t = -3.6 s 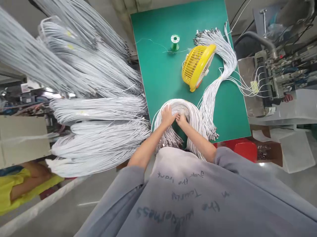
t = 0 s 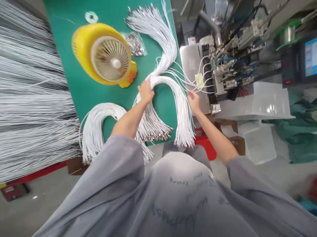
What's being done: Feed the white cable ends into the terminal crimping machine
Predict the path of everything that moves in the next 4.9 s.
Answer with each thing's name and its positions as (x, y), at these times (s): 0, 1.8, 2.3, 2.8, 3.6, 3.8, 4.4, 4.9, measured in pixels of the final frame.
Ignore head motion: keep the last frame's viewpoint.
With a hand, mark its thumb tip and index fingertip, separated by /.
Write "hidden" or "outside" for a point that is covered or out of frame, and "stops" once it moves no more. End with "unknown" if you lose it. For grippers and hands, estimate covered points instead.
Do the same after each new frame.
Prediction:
bundle of white cables: (171, 83) (167, 90) (168, 79) (166, 86) (166, 81) (169, 84) (168, 80) (168, 80)
red plastic stool: (206, 145) hidden hidden hidden hidden hidden (202, 116) (202, 116)
single white cable: hidden (200, 122) (200, 122) (200, 122) (197, 120) (204, 121) (219, 108) (223, 108)
left hand: (152, 90)/(149, 79) (183, 118)/(178, 107) (185, 117)/(180, 105) (179, 116)/(183, 108) (181, 115)/(174, 107) (189, 114)/(184, 107) (221, 104)/(219, 105) (222, 104)/(221, 105)

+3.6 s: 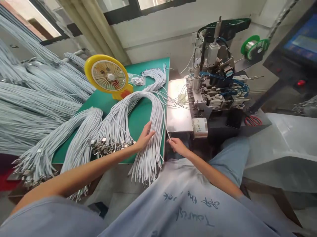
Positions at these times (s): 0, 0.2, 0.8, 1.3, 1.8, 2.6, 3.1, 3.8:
single white cable: (168, 136) (174, 134) (188, 107) (191, 105) (195, 103) (189, 105) stops
left hand: (154, 131)/(151, 122) (161, 128)/(159, 120) (203, 114)/(203, 118) (203, 113)/(205, 116) (204, 113)/(202, 115) (195, 113)/(197, 117) stops
right hand: (168, 140)/(165, 143) (179, 141)/(174, 141) (204, 115)/(205, 115) (205, 112)/(203, 114) (207, 109)/(204, 113) (205, 111)/(203, 113) stops

